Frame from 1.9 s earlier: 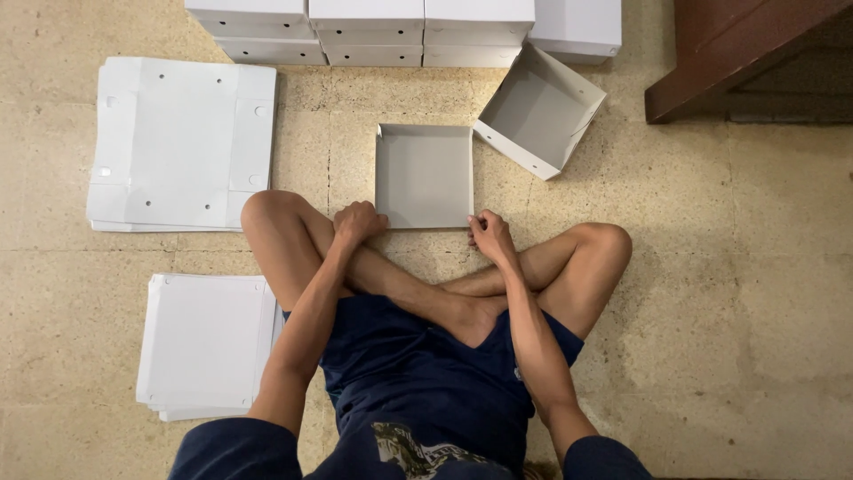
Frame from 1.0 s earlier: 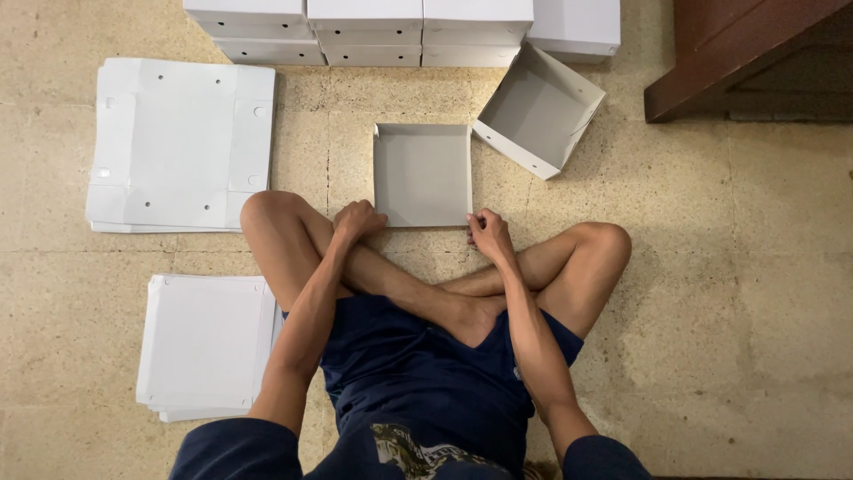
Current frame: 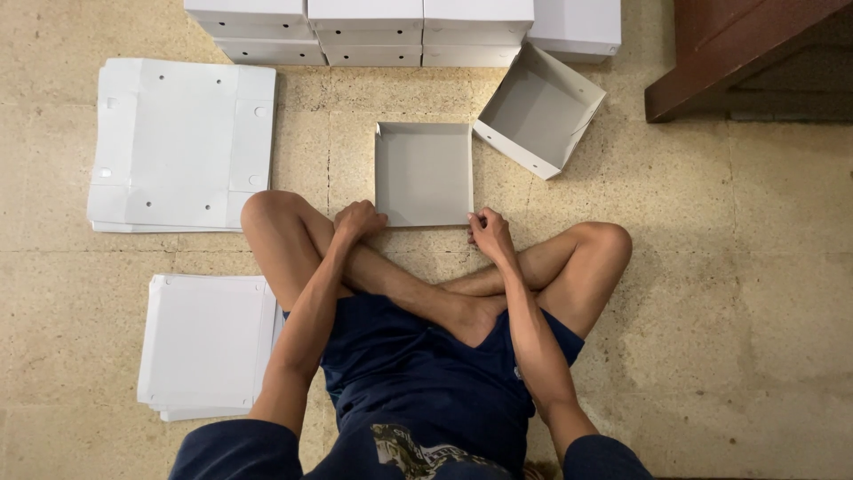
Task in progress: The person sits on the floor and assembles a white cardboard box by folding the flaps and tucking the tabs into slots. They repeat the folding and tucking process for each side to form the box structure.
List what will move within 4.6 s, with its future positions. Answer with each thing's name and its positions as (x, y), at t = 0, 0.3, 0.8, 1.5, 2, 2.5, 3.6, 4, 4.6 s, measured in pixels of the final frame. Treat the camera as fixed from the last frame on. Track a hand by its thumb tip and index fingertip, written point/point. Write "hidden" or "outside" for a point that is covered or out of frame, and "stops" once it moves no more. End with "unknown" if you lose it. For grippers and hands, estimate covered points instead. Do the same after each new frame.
left hand: (380, 217)/(371, 220) (379, 217)/(370, 220) (379, 216)/(370, 220) (450, 225)/(446, 210) (458, 225)/(459, 221) (454, 222)/(455, 219) stops
right hand: (469, 215)/(473, 226) (469, 215)/(473, 227) (469, 215)/(475, 227) (466, 214)/(471, 224) (466, 214)/(468, 225) (466, 211)/(464, 223) stops

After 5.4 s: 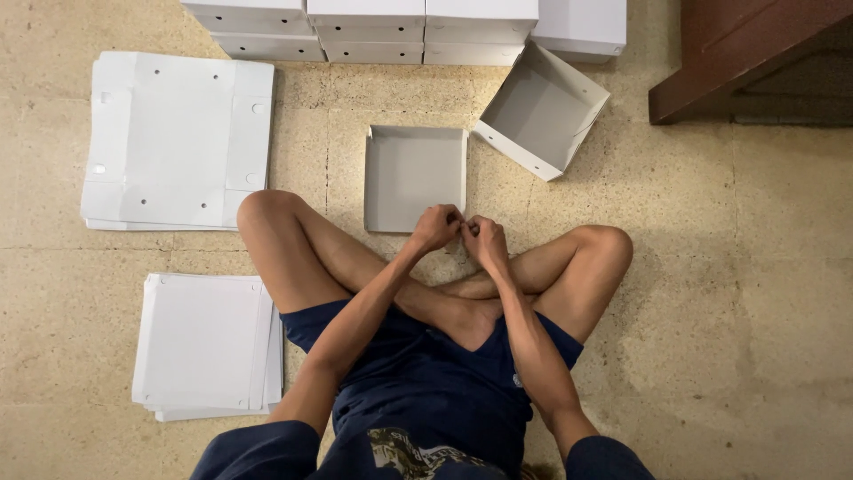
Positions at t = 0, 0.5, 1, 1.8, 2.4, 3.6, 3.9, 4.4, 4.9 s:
left hand: (456, 222)/(458, 219) (457, 225)/(457, 220) (386, 210)/(370, 201) (378, 230)/(371, 233) (382, 226)/(372, 229) stops
right hand: (463, 225)/(469, 228) (464, 228)/(470, 230) (460, 231)/(469, 238) (466, 232)/(474, 240) (466, 228)/(477, 237) (468, 226)/(476, 237) (472, 226)/(479, 239) stops

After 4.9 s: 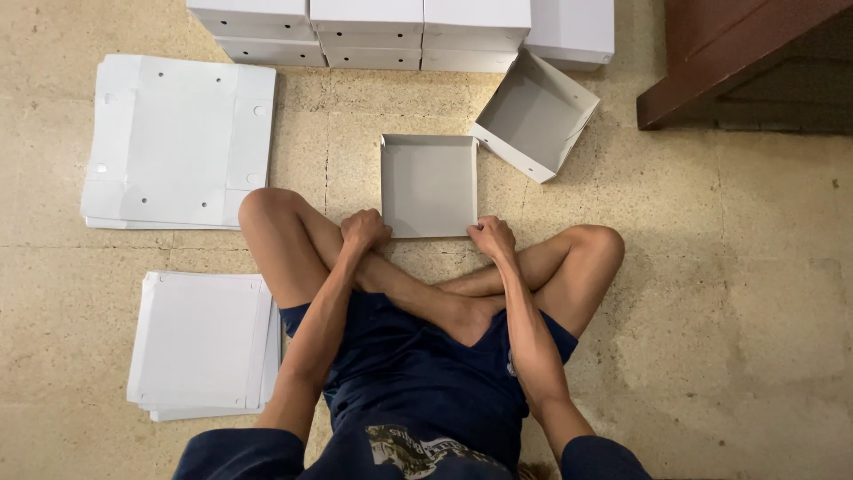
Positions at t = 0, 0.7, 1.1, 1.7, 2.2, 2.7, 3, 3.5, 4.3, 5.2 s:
shallow white cardboard box lid: (429, 185) (430, 186) (429, 185) (429, 183) (428, 177) (421, 172) (420, 170) (423, 170) (428, 192) (428, 189)
right hand: (471, 229)/(480, 239) (473, 227)/(479, 235) (471, 227)/(482, 239) (469, 226)/(476, 233) (469, 221)/(478, 234) (457, 222)/(467, 201) (462, 218)/(468, 203) (467, 214)/(476, 221) (468, 234)/(479, 240) (468, 233)/(477, 240)

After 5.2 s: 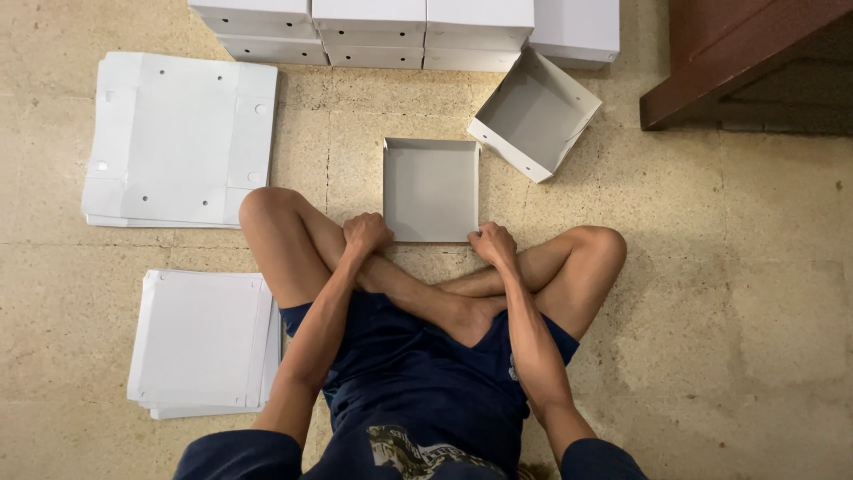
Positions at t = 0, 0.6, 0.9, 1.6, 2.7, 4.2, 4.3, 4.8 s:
shallow white cardboard box lid: (431, 189) (433, 188) (433, 188) (433, 187) (419, 205) (413, 204) stops
left hand: (382, 230)/(377, 232) outside unknown
right hand: (470, 235)/(479, 241) (472, 234)/(481, 245) (470, 233)/(478, 242) (471, 234)/(480, 244) (467, 206)/(474, 208) (473, 182)/(475, 185) stops

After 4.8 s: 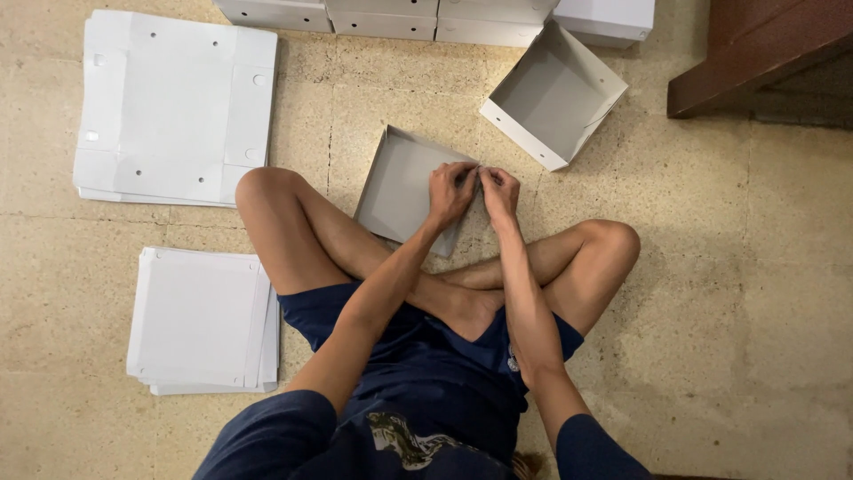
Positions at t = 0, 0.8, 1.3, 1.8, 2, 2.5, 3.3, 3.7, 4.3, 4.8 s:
shallow white cardboard box lid: (416, 191) (415, 192) (414, 191) (412, 190) (412, 191) (411, 191) (411, 192) (409, 193) (432, 196) (437, 195)
left hand: (475, 173)/(474, 167) (471, 174)/(472, 167) (473, 176)/(474, 168) (471, 176)/(473, 168) (468, 177)/(471, 171) (470, 177)/(473, 169) (469, 177)/(469, 171) (456, 174)/(462, 162) (395, 148)/(393, 139) (405, 145)/(396, 134)
right hand: (483, 170)/(479, 173) (482, 170)/(479, 174) (481, 171)/(480, 175) (479, 172)/(477, 177) (479, 172)/(477, 177) (479, 173)/(476, 176) (473, 173)/(473, 175) (468, 172)/(473, 178) (489, 170)/(493, 174) (490, 165)/(497, 165)

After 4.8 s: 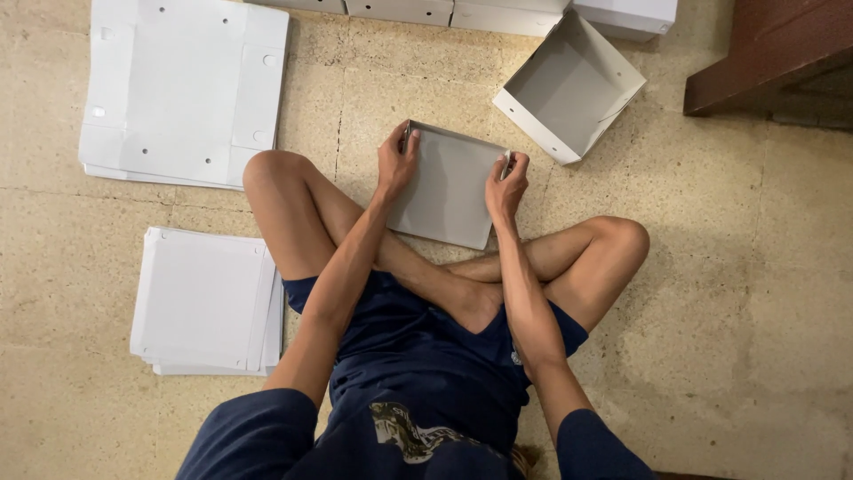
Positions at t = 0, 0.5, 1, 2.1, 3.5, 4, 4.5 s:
shallow white cardboard box lid: (446, 185) (446, 186) (451, 193) (451, 198) (453, 194) (424, 178) (435, 190)
left hand: (416, 133)/(407, 121) (406, 135)/(407, 115) (414, 134)/(416, 128) (410, 142)/(415, 142) (418, 140)/(409, 132) (415, 112)/(411, 107) (471, 142)/(485, 127)
right hand: (502, 156)/(509, 157) (504, 156)/(509, 143) (506, 158)/(507, 145) (502, 158)/(498, 152) (509, 158)/(504, 168) (483, 167)/(487, 166) (489, 170)/(494, 157)

